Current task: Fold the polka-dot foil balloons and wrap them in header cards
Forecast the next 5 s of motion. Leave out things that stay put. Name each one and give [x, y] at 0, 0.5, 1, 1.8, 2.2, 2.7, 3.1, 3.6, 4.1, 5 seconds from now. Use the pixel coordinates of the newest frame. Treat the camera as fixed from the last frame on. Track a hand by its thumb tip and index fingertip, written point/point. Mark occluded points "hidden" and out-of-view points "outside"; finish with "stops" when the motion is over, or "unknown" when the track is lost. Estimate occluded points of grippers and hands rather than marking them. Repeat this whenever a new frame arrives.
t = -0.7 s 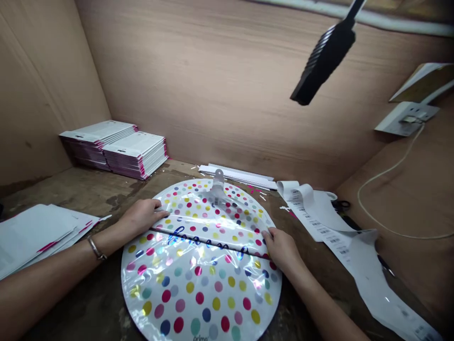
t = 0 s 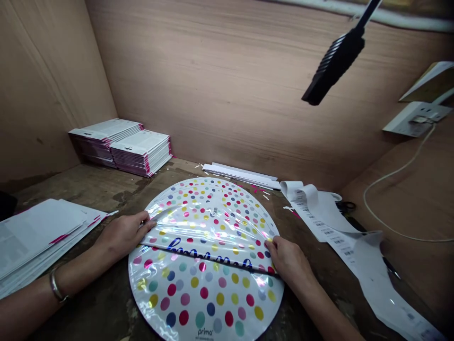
polka-dot foil balloon: [210, 229] [204, 226] [200, 230] [216, 233] [224, 246] [208, 284] [198, 282] [211, 231] [212, 235] [214, 236]
left hand: [155, 221]/[148, 226] [186, 247]/[194, 227] [211, 291]/[223, 257] [209, 269]/[218, 252] [214, 270]/[221, 267] [178, 299]/[188, 285] [170, 266]/[179, 261] [172, 241]/[174, 236] [174, 241]/[179, 238] [205, 247]/[212, 226]
right hand: [269, 241]/[272, 253] [266, 237]/[269, 245] [275, 291]/[278, 262] [259, 280]/[243, 251] [248, 323]/[232, 304] [259, 302]/[245, 270] [257, 276]/[246, 268] [249, 241]/[253, 252] [254, 239]/[252, 237] [252, 240]/[253, 237]

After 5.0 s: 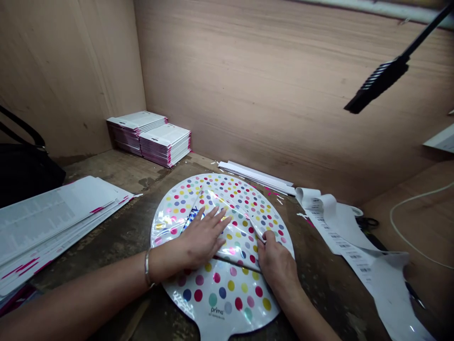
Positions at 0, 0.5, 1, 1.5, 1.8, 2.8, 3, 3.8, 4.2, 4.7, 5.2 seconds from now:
polka-dot foil balloon: [227, 230] [230, 228] [222, 227] [222, 220] [251, 223] [224, 240] [223, 240] [226, 240] [235, 246] [236, 256] [227, 275]
left hand: [219, 238]/[226, 220] [214, 223]/[214, 205] [191, 214]/[190, 196] [223, 192]/[219, 191] [220, 224]/[225, 224] [199, 230]/[197, 229] [199, 229]/[200, 229] [227, 248]/[230, 223] [226, 249]/[230, 223] [220, 258]/[229, 256] unknown
right hand: [264, 240]/[265, 237] [230, 251]/[234, 229] [229, 252]/[235, 229] [246, 231]/[253, 211] [285, 226]/[277, 218] [256, 249]/[256, 255] [255, 247]/[256, 252] [238, 259]/[232, 236] [253, 238]/[255, 221] [243, 240]/[240, 241] [245, 291]/[228, 267]

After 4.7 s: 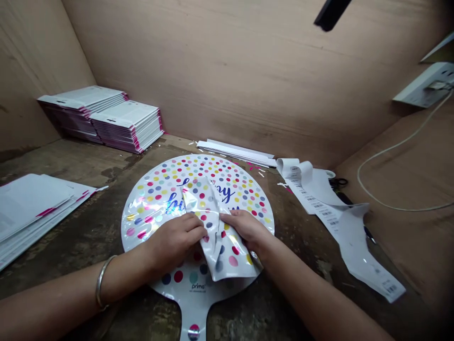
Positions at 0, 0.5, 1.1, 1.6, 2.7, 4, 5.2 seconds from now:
polka-dot foil balloon: [216, 232] [209, 251] [209, 251] [209, 235] [214, 216] [235, 226] [218, 282]
right hand: [223, 216]/[221, 218] [226, 262]/[209, 243] [229, 255]/[213, 233] [222, 249]/[211, 248] [228, 234]/[225, 240] [263, 246]/[254, 208] [239, 260]/[232, 241]

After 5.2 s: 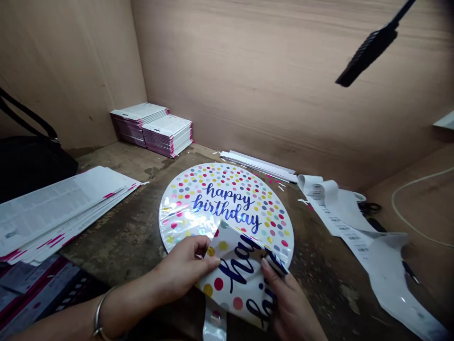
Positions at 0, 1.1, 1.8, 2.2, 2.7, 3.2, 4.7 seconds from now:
polka-dot foil balloon: [240, 275] [291, 234] [256, 267] [239, 249] [279, 265] [274, 267] [254, 254]
white header card sleeve: [57, 204] [180, 205] [209, 226] [207, 228] [222, 233] [221, 234] [220, 241]
left hand: [225, 258]/[221, 253] [169, 224]/[184, 218] [215, 271]/[238, 226] [215, 273]/[236, 218] [219, 266]/[239, 215] [217, 268]/[241, 219] [210, 273]/[237, 225]
right hand: [260, 258]/[251, 244] [299, 239]/[297, 222] [272, 254]/[266, 246] [257, 240]/[253, 231] [291, 254]/[285, 248] [280, 256]/[276, 254] [247, 276]/[243, 258]

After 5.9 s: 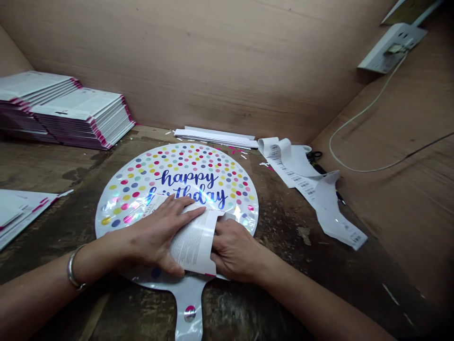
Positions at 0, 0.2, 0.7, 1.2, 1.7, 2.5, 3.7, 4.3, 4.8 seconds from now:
white header card sleeve: [184, 235] [184, 232] [181, 221] [182, 222] [169, 225] [170, 225] [174, 221] [178, 228] [177, 221]
left hand: [179, 273]/[205, 209] [180, 269]/[205, 209] [181, 260]/[203, 228] [182, 247]/[194, 230] [177, 251]/[186, 226] [177, 246]/[188, 225] [173, 244]/[189, 228] [182, 273]/[191, 233] [186, 262]/[192, 252]
right hand: [204, 254]/[201, 251] [189, 256]/[185, 246] [223, 238]/[215, 220] [218, 248]/[210, 236] [197, 236]/[194, 236] [197, 244]/[189, 247] [281, 262]/[285, 258] [223, 263]/[210, 242] [219, 252]/[207, 244]

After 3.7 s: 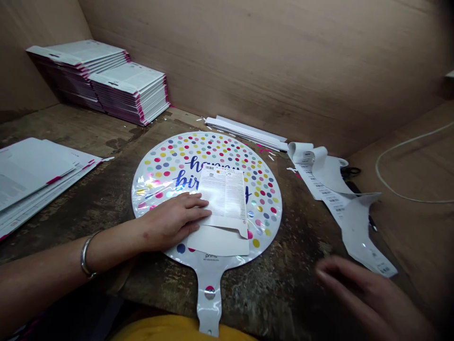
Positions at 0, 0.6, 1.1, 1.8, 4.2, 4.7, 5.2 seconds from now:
white header card sleeve: [221, 207] [222, 212] [221, 205] [220, 198] [118, 57] [124, 66] [124, 66]
left hand: [197, 227]/[213, 216] [203, 256]/[214, 221] [208, 246]/[213, 239] [200, 220]/[202, 190] [135, 89]/[134, 82] [177, 260]/[199, 227] [190, 241]/[179, 242]
right hand: [305, 272]/[308, 270] [243, 257]/[234, 234] [240, 246]/[229, 235] [223, 221]/[234, 204] unknown

